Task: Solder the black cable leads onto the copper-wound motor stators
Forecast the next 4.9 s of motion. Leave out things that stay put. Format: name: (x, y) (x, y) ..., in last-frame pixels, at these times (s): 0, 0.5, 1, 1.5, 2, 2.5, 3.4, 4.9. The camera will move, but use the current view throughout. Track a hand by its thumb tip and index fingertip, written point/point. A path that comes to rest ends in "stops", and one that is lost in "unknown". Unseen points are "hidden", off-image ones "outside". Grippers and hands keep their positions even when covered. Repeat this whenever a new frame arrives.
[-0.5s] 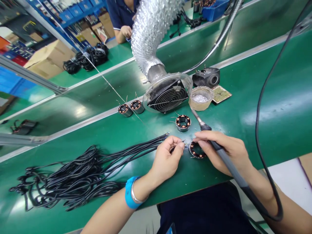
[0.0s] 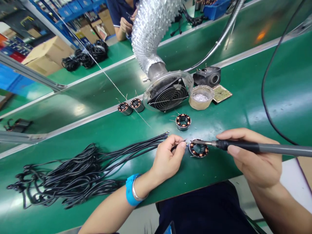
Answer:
soldering iron with black and grey handle: (258, 148) (256, 148) (258, 163) (266, 178) (266, 177) (228, 161) (222, 170) (241, 167)
left hand: (184, 143)/(183, 147) (185, 143)/(184, 148) (186, 144)/(185, 148) (185, 144)/(185, 149) (186, 144)/(185, 149) (187, 143)/(184, 153) (190, 147)/(183, 155) (190, 144)/(183, 153)
right hand: (225, 142)/(220, 136) (226, 142)/(219, 138) (223, 154)/(215, 148) (230, 165)/(219, 156) (233, 166)/(223, 157) (199, 146)/(198, 142) (199, 152)/(190, 153) (216, 151)/(212, 138)

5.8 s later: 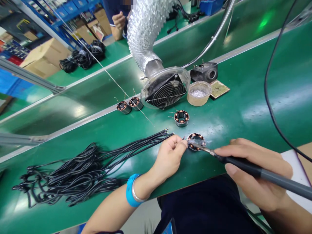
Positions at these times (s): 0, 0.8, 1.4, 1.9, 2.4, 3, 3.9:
soldering iron with black and grey handle: (261, 173) (269, 176) (238, 114) (217, 151) (218, 153) (210, 145) (206, 146)
left hand: (190, 140)/(182, 150) (187, 141)/(181, 150) (188, 141)/(181, 150) (192, 145)/(182, 145) (183, 137)/(179, 143) (186, 141)/(187, 143) (182, 144)/(185, 147)
right hand: (226, 162)/(217, 154) (233, 164)/(224, 154) (215, 106)/(214, 95) (196, 141)/(193, 139) (195, 144)/(192, 138) (191, 140)/(184, 135) (189, 138)/(181, 133)

